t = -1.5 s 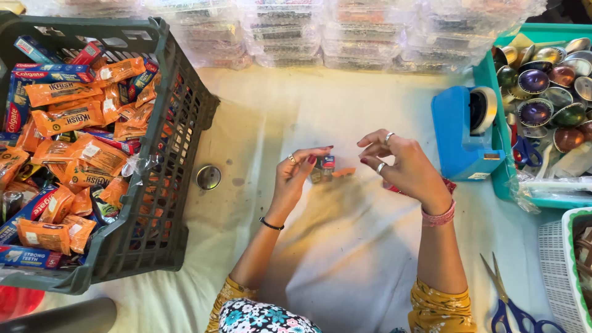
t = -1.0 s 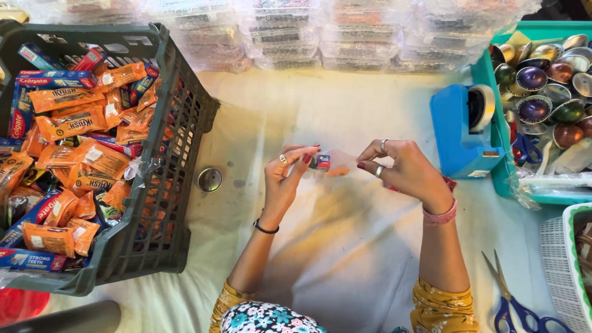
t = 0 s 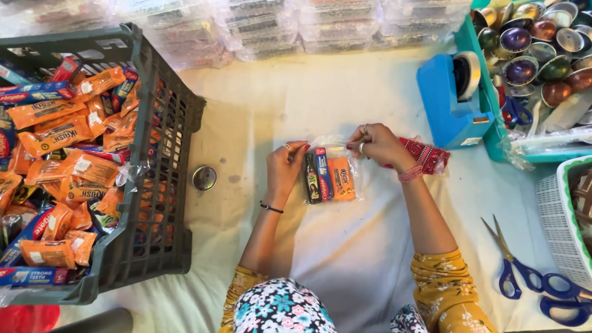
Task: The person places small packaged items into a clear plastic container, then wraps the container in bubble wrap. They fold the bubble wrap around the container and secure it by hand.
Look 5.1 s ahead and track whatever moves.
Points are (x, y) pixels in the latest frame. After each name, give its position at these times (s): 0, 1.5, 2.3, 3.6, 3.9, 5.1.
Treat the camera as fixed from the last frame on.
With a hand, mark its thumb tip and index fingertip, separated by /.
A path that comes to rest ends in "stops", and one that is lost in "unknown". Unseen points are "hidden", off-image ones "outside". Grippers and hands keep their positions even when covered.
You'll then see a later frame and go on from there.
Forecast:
left hand: (304, 147)/(305, 142) (338, 180)/(325, 142) (337, 185)/(321, 138) outside (199, 305)/(195, 301) outside
right hand: (352, 148)/(350, 146) (340, 165)/(335, 135) (335, 183)/(329, 153) unknown

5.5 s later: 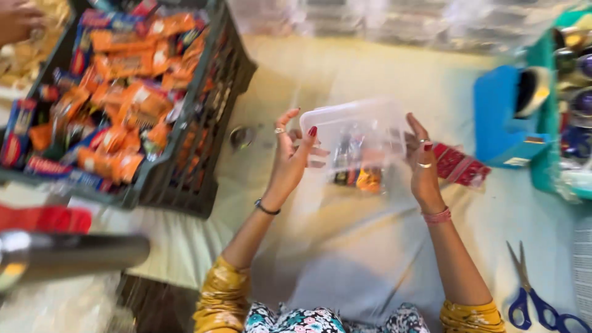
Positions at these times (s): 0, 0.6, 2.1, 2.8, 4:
clear plastic hinged container: (354, 135) (359, 119) (370, 123) (377, 128) (338, 86)
left hand: (317, 136)/(304, 118) (325, 123)/(320, 101) (353, 152)/(331, 102) (356, 159)/(336, 99) (330, 125)/(295, 96)
right hand: (417, 146)/(417, 114) (385, 136)/(387, 117) (413, 128)/(409, 122) (425, 102)/(428, 98) (379, 141)/(382, 127)

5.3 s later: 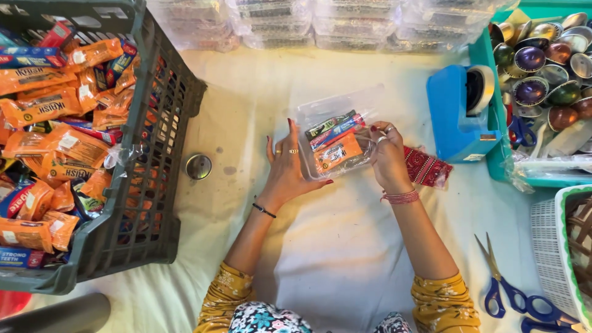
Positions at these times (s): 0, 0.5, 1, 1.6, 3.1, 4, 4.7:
clear pouch of toiletries: (336, 142) (334, 142) (338, 150) (321, 133) stops
clear plastic hinged container: (339, 137) (340, 139) (343, 145) (343, 145) (330, 133) stops
left hand: (331, 187)/(284, 123) (330, 176)/(332, 157) (331, 175)/(325, 147) (334, 179)/(323, 155) (318, 164)/(318, 139) (311, 158)/(305, 129) (313, 159)/(305, 127)
right hand: (372, 131)/(371, 125) (368, 136)/(372, 127) (362, 146)/(366, 135) (365, 150)/(363, 141) (344, 162)/(351, 126) stops

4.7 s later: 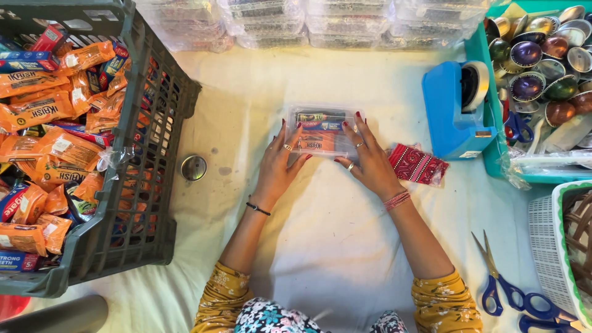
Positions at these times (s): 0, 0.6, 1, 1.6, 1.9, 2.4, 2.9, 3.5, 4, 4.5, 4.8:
large bubble wrap sheet: hidden hidden hidden hidden hidden hidden hidden (260, 216) (343, 127) (360, 131) (391, 137)
small clear plastic wrap piece: hidden hidden hidden hidden hidden hidden hidden hidden (293, 65) (220, 111) (187, 119)
left hand: (309, 157)/(299, 125) (309, 158)/(299, 126) (309, 158)/(298, 126) (293, 181)/(274, 146) outside/(164, 330) outside outside (249, 234)/(225, 221) (318, 132)/(301, 92) (306, 147)/(302, 135) (261, 142)/(234, 108)
right hand: (337, 162)/(344, 124) (340, 155)/(348, 135) (342, 153)/(349, 131) (342, 149)/(341, 126) (333, 145)/(337, 127) (349, 143)/(350, 130) (339, 157)/(341, 138) (340, 163)/(342, 144) (337, 169)/(359, 145) (400, 141)/(396, 141) (437, 122)/(424, 112)

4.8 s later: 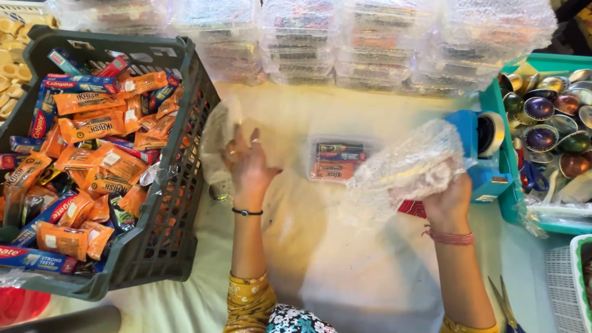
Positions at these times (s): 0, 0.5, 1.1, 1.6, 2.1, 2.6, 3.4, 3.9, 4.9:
large bubble wrap sheet: (407, 168) (393, 140) (434, 141) (423, 130) (416, 134) (373, 155) (335, 140) (317, 152) (335, 174)
small clear plastic wrap piece: (220, 141) (210, 147) outside outside hidden hidden hidden hidden hidden
left hand: (283, 166)/(261, 133) (231, 155)/(216, 128) outside outside outside (308, 217)/(265, 151) (266, 141)/(275, 141) (273, 136)/(289, 135) (238, 143)/(264, 153)
right hand: (451, 157)/(439, 148) (449, 141)/(439, 134) (516, 153)/(497, 128) (499, 148)/(491, 135) (487, 150)/(483, 149) (452, 152)/(438, 145) (410, 148)/(408, 136) (385, 163)/(394, 141) (425, 146)/(414, 148)

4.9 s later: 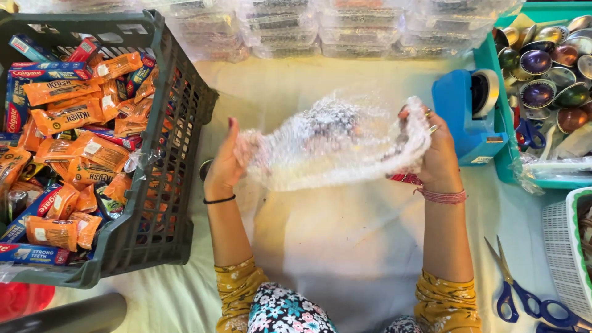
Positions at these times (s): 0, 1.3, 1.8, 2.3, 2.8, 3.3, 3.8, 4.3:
large bubble wrap sheet: (333, 146) (340, 134) (331, 197) (325, 239) (342, 236) (337, 232) (336, 233) (328, 228)
left hand: (232, 120)/(260, 130) (248, 130)/(233, 118) (324, 272)/(333, 253) (367, 281)/(348, 258) (368, 277)/(363, 220) (299, 202)/(285, 188) (289, 192)/(283, 192) (282, 195)/(268, 193)
right hand: (424, 112)/(413, 114) (475, 114)/(484, 112) (460, 170)/(439, 167) (340, 216)/(327, 210) (359, 190)/(361, 162) (362, 190)/(351, 176) (348, 199)/(351, 168) (344, 202)/(355, 163)

